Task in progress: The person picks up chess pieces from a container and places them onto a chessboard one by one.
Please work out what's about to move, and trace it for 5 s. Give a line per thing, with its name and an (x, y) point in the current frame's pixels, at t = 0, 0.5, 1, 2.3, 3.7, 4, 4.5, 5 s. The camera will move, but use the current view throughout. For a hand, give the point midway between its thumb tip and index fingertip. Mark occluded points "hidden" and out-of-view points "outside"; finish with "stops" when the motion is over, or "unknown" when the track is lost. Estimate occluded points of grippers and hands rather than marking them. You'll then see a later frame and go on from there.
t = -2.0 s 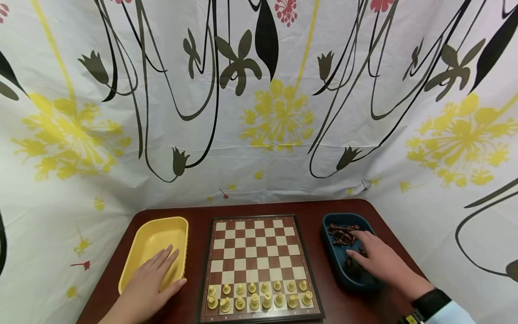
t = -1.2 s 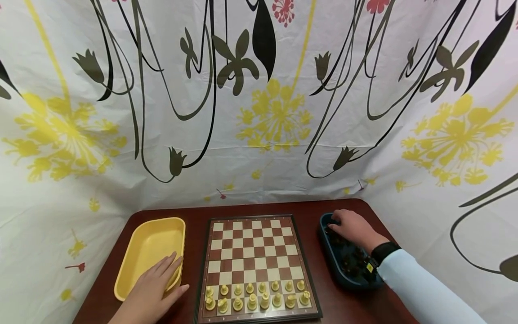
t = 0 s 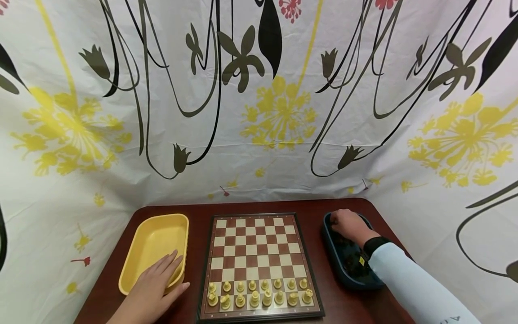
dark brown chess rook: hidden (332, 222) (331, 218) (289, 217) (233, 217) (223, 216) (217, 213) (219, 218)
right hand: (335, 228) (335, 220) (334, 213) (289, 212) (234, 220) (226, 218) (219, 213) (221, 219)

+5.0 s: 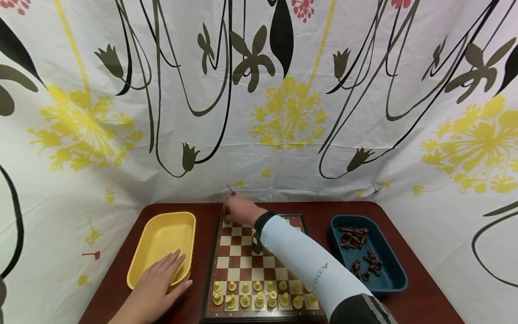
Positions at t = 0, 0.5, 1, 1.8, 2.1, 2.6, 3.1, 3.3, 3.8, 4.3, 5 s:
right hand: (228, 218) (227, 221) (228, 221) (252, 217) (265, 220) (292, 227) (323, 225) (335, 229) (352, 233) (352, 235) (348, 237)

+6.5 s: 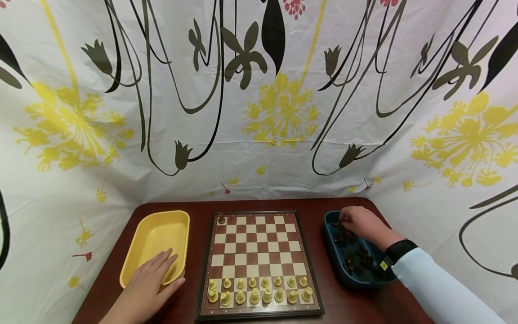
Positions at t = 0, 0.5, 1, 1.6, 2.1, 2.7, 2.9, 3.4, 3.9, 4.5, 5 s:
dark brown chess knight: (341, 223) (337, 222) (323, 219) (297, 218) (276, 219) (250, 213) (243, 211) (230, 208) (228, 205) (229, 213) (231, 218)
right hand: (345, 224) (341, 221) (324, 218) (298, 218) (278, 217) (252, 210) (244, 209) (232, 207) (228, 203) (230, 211) (231, 218)

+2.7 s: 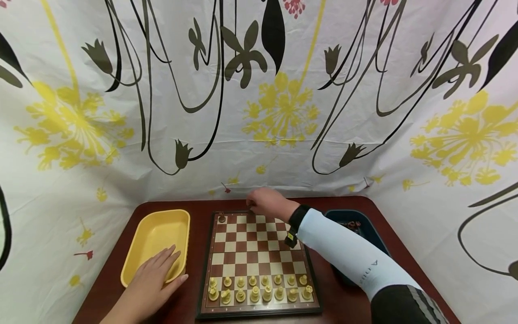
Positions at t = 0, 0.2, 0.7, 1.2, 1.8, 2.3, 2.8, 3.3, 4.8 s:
dark brown chess knight: (250, 212) (243, 210) (230, 208) (228, 204) (229, 212) (231, 217) stops
right hand: (252, 209) (244, 208) (232, 207) (228, 202) (231, 210) (231, 217) (232, 217) (238, 216) (333, 214)

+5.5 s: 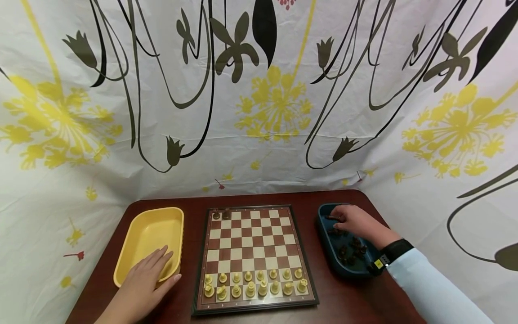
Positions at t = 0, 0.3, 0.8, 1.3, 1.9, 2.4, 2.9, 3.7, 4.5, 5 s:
dark brown chess bishop: hidden hidden hidden hidden (335, 224) (336, 220) (335, 220) (306, 220) (275, 223) (264, 222)
right hand: (336, 223) (334, 228) (335, 232) (336, 234) (334, 231) (337, 224) (337, 222) (307, 225) (281, 228) (269, 228)

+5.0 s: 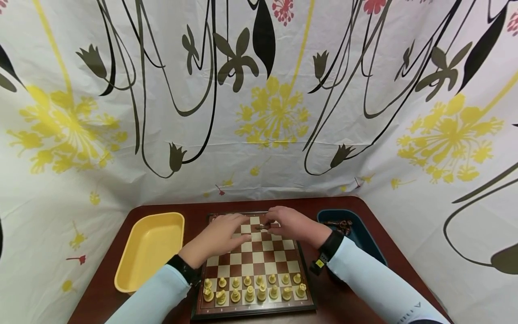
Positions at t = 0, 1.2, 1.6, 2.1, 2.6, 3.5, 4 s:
dark brown chess bishop: (263, 226) (259, 228) (258, 229) (249, 223) (240, 216) stops
left hand: (253, 229) (258, 232) (260, 232) (255, 227) (244, 214) (240, 213) (240, 217)
right hand: (268, 231) (260, 235) (260, 236) (270, 236) (275, 236) (281, 236) (283, 238)

